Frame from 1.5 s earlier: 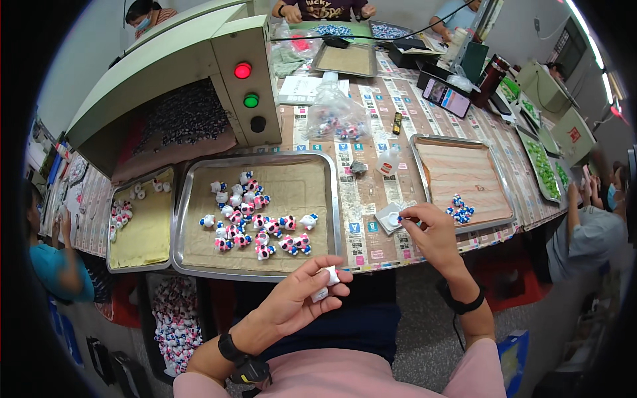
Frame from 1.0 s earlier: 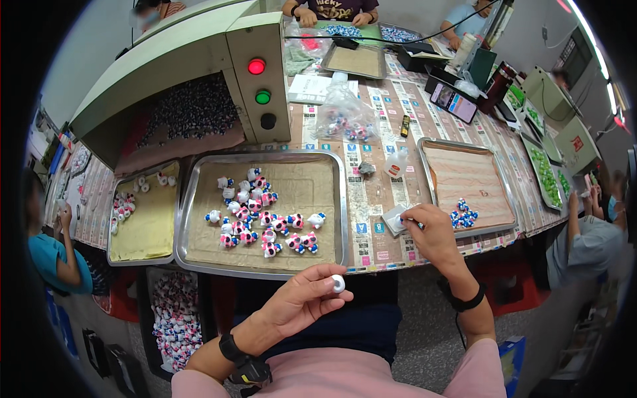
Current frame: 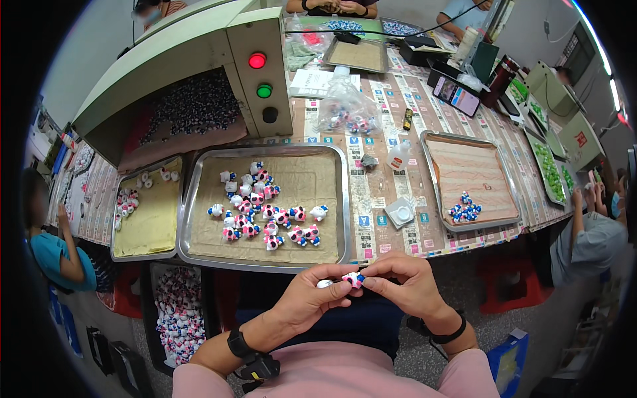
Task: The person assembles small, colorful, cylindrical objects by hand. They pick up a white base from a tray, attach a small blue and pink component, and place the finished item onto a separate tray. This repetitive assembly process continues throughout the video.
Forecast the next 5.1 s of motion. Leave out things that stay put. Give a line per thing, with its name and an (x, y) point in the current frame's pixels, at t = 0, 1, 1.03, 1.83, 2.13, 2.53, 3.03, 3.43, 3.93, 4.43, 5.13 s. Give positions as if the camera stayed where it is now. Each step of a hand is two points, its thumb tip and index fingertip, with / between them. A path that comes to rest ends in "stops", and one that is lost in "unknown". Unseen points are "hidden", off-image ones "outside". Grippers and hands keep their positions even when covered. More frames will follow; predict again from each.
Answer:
white and pink toy head: (351, 280) hidden hidden (227, 248) stops
small blue toy body: (360, 279) hidden hidden (234, 242) stops
white and pink toy head: (324, 285) (210, 241) (211, 240) (350, 261) (350, 267) (350, 265) (363, 270) (358, 277) (254, 249) (247, 250) (247, 250)
small blue toy body: hidden hidden hidden (410, 214) (408, 215) (404, 217) (373, 268) (366, 275) (262, 248) (255, 250) (255, 250)
left hand: (346, 284)/(356, 269) (227, 243)/(226, 225) (227, 243)/(226, 224) (342, 262)/(353, 250) (347, 269)/(357, 255) (352, 271)/(360, 252) (361, 278)/(365, 260) (355, 283)/(358, 268) (261, 256)/(254, 242) (144, 210)/(117, 201) (152, 198)/(144, 192)
right hand: (369, 282)/(364, 271) (463, 200)/(463, 192) (463, 199)/(463, 192) (413, 219)/(412, 210) (410, 213)/(408, 206) (410, 222)/(408, 214) (380, 273)/(377, 262) (372, 282)/(369, 268) (386, 262)/(382, 252) (402, 262)/(399, 256) (395, 265)/(392, 258)

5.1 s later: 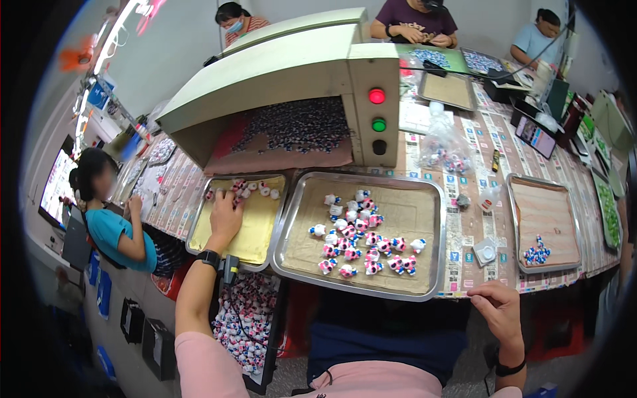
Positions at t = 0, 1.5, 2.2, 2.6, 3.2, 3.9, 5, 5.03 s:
white and pink toy head: hidden hidden (421, 294) (425, 295) (441, 299) (440, 305) hidden hidden
small blue toy body: hidden hidden (494, 263) (483, 274) (461, 294) (448, 303) hidden hidden
white and pink toy head: hidden hidden hidden hidden hidden (426, 302) (391, 279) (394, 282)
left hand: (242, 203)/(233, 197) (279, 219)/(296, 212) (424, 293)/(429, 284) (425, 290)/(436, 283) (439, 302)/(444, 290) (442, 309)/(445, 298) (392, 283)/(398, 277) (397, 284)/(403, 279)
right hand: (474, 298)/(473, 292) (535, 245)/(535, 237) (497, 267)/(496, 258) (492, 255)/(492, 249) (469, 296)/(468, 287) (453, 308)/(453, 297) (537, 240)/(538, 231) (536, 239)/(538, 230)

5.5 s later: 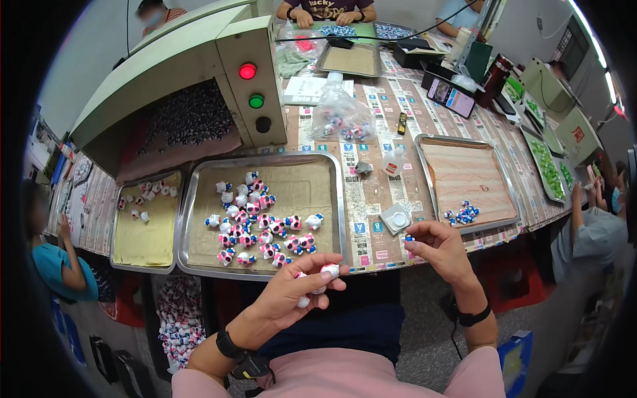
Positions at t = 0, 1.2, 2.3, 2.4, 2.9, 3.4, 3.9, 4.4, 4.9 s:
white and pink toy head: (330, 272) (348, 279) (295, 266) (250, 240) (203, 237) stops
small blue toy body: (409, 239) (368, 274) (309, 267) (264, 239) (210, 239) stops
white and pink toy head: hidden hidden hidden hidden hidden (301, 272) (329, 275) (340, 281) (352, 282)
small blue toy body: hidden hidden hidden hidden hidden (440, 219) (409, 219) (401, 222) (364, 281)
white and pink toy head: hidden hidden hidden hidden hidden (291, 297) (309, 301) (317, 309) (325, 311)
left hand: (326, 270)/(339, 256) (344, 283)/(350, 270) (297, 269)/(299, 259) (254, 245)/(250, 233) (189, 228)/(190, 242) (294, 255)/(304, 266) (321, 271)/(335, 264) (334, 282)/(347, 270) (344, 287)/(355, 272)
right hand: (409, 245)/(405, 233) (375, 280)/(370, 266) (372, 287)/(368, 269) (406, 260)/(405, 247) (462, 217)/(460, 208) (444, 223)/(444, 214) (413, 223)/(411, 214) (406, 224)/(405, 216) (370, 289)/(367, 273)

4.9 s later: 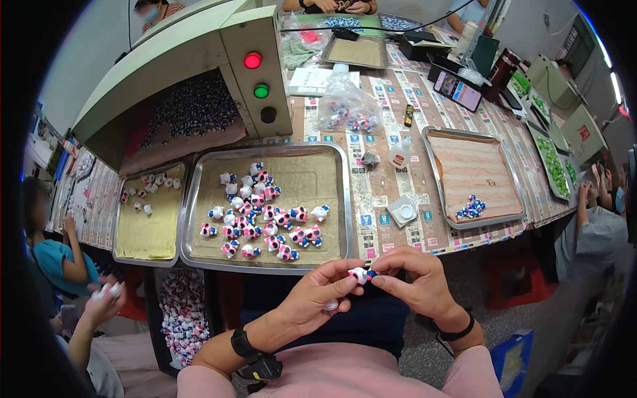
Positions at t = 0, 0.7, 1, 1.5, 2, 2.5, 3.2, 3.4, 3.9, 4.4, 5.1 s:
white and pink toy head: (358, 276) (356, 283) (292, 257) (199, 246) stops
small blue toy body: (371, 275) (366, 284) (304, 262) (207, 249) (208, 243) stops
white and pink toy head: hidden hidden hidden hidden (266, 264) (336, 277) (356, 273) (357, 275) (353, 275) (356, 280) (357, 289)
small blue toy body: hidden hidden hidden hidden (428, 216) (412, 230) (383, 252) (378, 266) (372, 278) (368, 277) (368, 287)
white and pink toy head: (330, 304) hidden hidden hidden (252, 284) (321, 296) (329, 298) (329, 300) hidden hidden (329, 292)
left hand: (350, 280)/(361, 265) (354, 284)/(360, 271) (293, 262)/(298, 250) (201, 253)/(198, 241) (259, 249)/(263, 248) (338, 271)/(350, 263) (348, 274)/(361, 260) (348, 277)/(360, 263) (348, 280)/(357, 268) (352, 285)/(359, 270) (356, 297)/(362, 277)
right hand: (376, 282)/(374, 266) (370, 290)/(367, 275) (403, 254)/(402, 238) (468, 200)/(469, 191) (429, 221)/(427, 209) (410, 213)/(409, 205) (388, 257)/(384, 246) (385, 272)/(381, 257) (377, 285)/(375, 269) (371, 282)/(371, 268) (371, 291)/(369, 278)

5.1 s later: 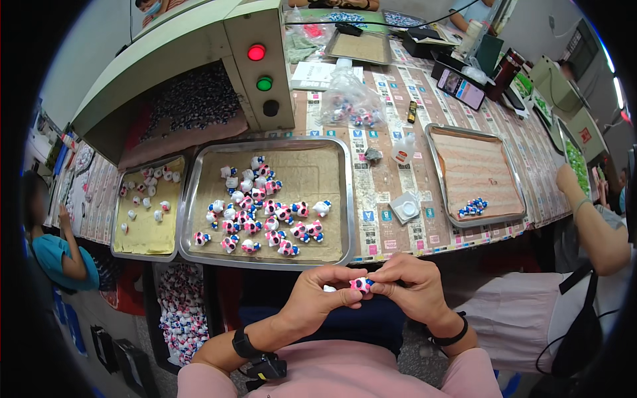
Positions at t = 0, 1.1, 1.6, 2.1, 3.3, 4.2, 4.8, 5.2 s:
white and pink toy head: (359, 286) (305, 248) stops
small blue toy body: (369, 284) hidden (316, 249) stops
white and pink toy head: (329, 289) (273, 261) (319, 277) (325, 275) (347, 271) (359, 275) (346, 280) (205, 237)
small blue toy body: hidden hidden hidden (474, 187) hidden (369, 274) (356, 279) (211, 233)
left hand: (358, 294)/(364, 274) (299, 264)/(298, 246) (328, 278)/(329, 274) (322, 270)/(336, 266) (342, 274)/(349, 262) (354, 279)/(358, 266) (340, 283)/(346, 266) (218, 238)/(213, 227)
right hand: (372, 288)/(371, 275) (462, 212)/(461, 203) (473, 202)/(472, 194) (471, 192)/(470, 183) (415, 209)/(413, 203) (374, 279)/(371, 267) (364, 284)/(360, 269) (385, 273)/(381, 264)

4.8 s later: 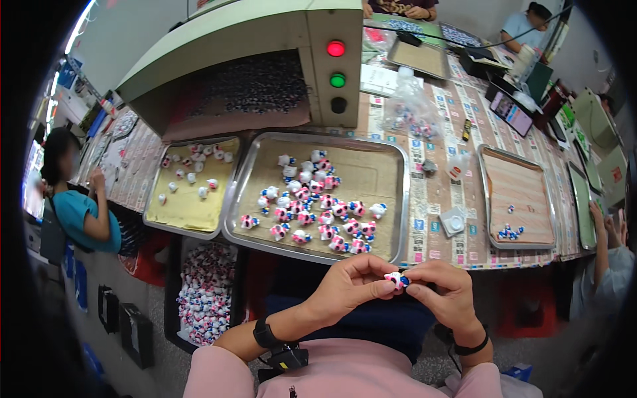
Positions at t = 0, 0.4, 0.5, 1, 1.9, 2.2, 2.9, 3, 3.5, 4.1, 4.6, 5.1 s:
white and pink toy head: (394, 282) (254, 221) (263, 224) (247, 224) stops
small blue toy body: (404, 282) (262, 217) (269, 223) (255, 224) stops
handful of white toy heads: hidden hidden hidden hidden (217, 184) (216, 178) (176, 189) (185, 188) (353, 251) (387, 279) (383, 285) (391, 282)
small blue toy body: hidden hidden hidden hidden hidden hidden hidden hidden (505, 213) (467, 231) (456, 223) (430, 266)
left hand: (388, 284)/(395, 269) (267, 224)/(264, 212) (265, 226)/(263, 214) (192, 189)/(164, 173) (225, 188)/(219, 176) (224, 182)/(216, 174) (170, 174)/(178, 163) (178, 172)/(187, 160) (347, 234)/(363, 226) (383, 262)/(397, 259) (380, 274)/(397, 269) (392, 277)/(404, 266)
right hand: (409, 288)/(409, 273) (428, 281)/(426, 272) (426, 281)/(425, 272) (431, 280)/(428, 273) (422, 281)/(418, 275) (429, 284)/(427, 276) (522, 222)/(522, 213) (519, 213)/(519, 206) (505, 221)/(503, 211) (469, 237)/(468, 225) (459, 226)/(459, 220) (436, 270)/(436, 257)

